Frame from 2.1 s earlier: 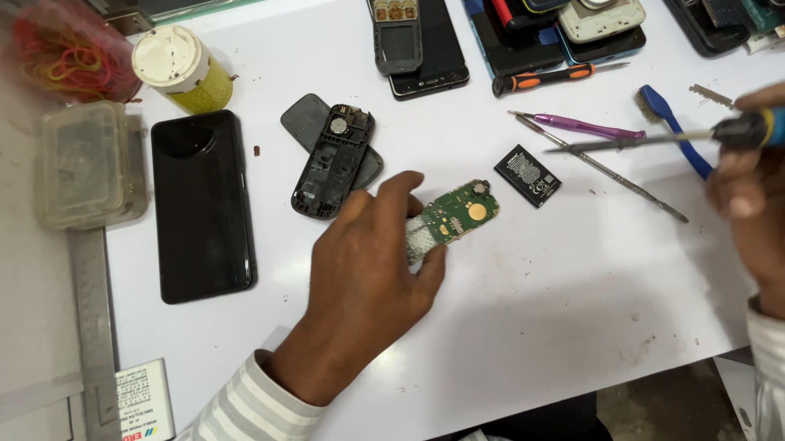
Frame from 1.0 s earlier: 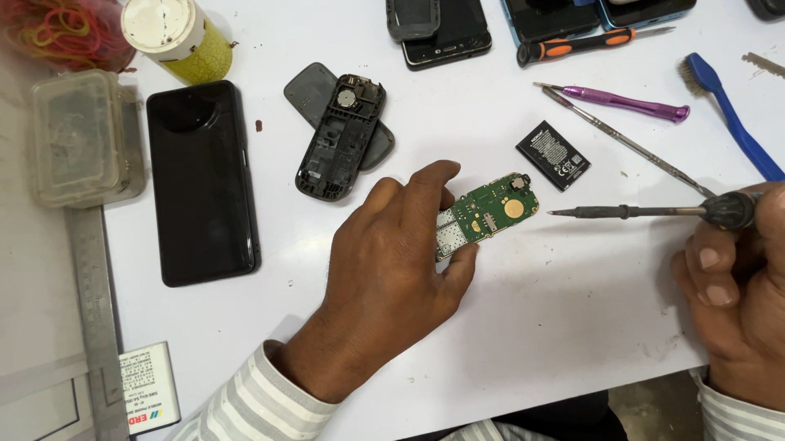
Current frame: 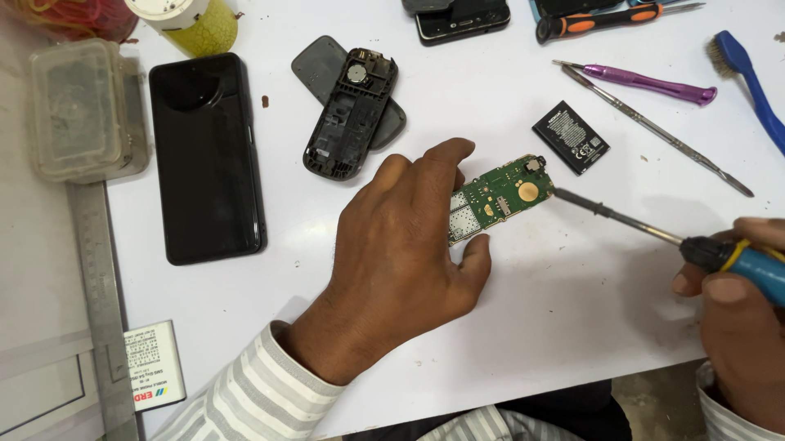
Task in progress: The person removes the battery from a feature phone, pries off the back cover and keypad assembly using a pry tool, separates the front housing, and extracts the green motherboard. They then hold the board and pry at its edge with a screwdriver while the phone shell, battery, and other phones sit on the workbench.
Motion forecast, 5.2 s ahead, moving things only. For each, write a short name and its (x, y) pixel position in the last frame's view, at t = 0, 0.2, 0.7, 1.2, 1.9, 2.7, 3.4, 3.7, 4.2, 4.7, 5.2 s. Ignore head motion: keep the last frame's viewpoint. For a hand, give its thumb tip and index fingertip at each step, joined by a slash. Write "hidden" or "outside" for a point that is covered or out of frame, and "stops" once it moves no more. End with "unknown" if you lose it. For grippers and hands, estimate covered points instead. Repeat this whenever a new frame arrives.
soldering iron with blue and yellow handle: (709, 254) (689, 275) (684, 289) (661, 295) (651, 294) (655, 294) (662, 292) (655, 292) (656, 293) (659, 294) (663, 298)
right hand: (713, 277)/(740, 251) (691, 292)/(722, 264) (683, 310)/(710, 271) (670, 324)/(694, 271) (661, 322)/(684, 270) (664, 319)/(685, 270) (663, 316)/(681, 269) (664, 315)/(683, 264) (665, 317)/(683, 268) (664, 317)/(684, 267) (669, 324)/(686, 275)

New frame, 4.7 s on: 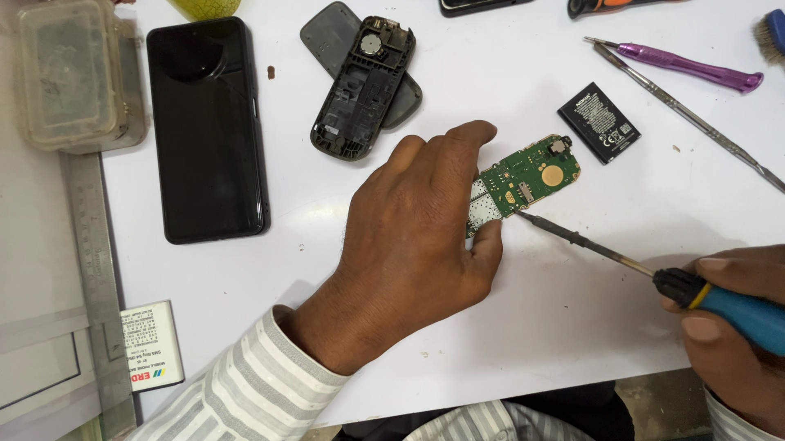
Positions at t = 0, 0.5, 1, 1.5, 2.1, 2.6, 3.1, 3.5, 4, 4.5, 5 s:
green phone motherboard: (516, 186) (516, 187) (517, 186) (517, 188) (518, 185) (516, 183) (516, 183) (515, 192) (508, 172) (495, 166) (497, 153)
soldering iron with blue and yellow handle: (681, 287) (684, 291) (685, 288) (683, 289) (682, 291) (704, 282) (696, 271) (702, 283) (720, 270) (738, 250) (774, 109)
left hand: (480, 225)/(487, 128) (479, 225)/(486, 128) (480, 225)/(487, 129) (482, 226)/(485, 131) (479, 225)/(486, 128) (481, 218)/(478, 123) (479, 213)/(475, 124) (481, 221)/(476, 135) (481, 201)/(466, 117) (466, 185)/(455, 111) (464, 183)/(454, 105)
right hand: (685, 311)/(709, 259) (689, 319)/(710, 267) (690, 317)/(711, 264) (687, 313)/(714, 262) (687, 317)/(711, 264) (707, 308)/(737, 267) (703, 288)/(735, 251) (707, 299)/(751, 266) (720, 277)/(765, 259) (737, 285)/(777, 247) outside

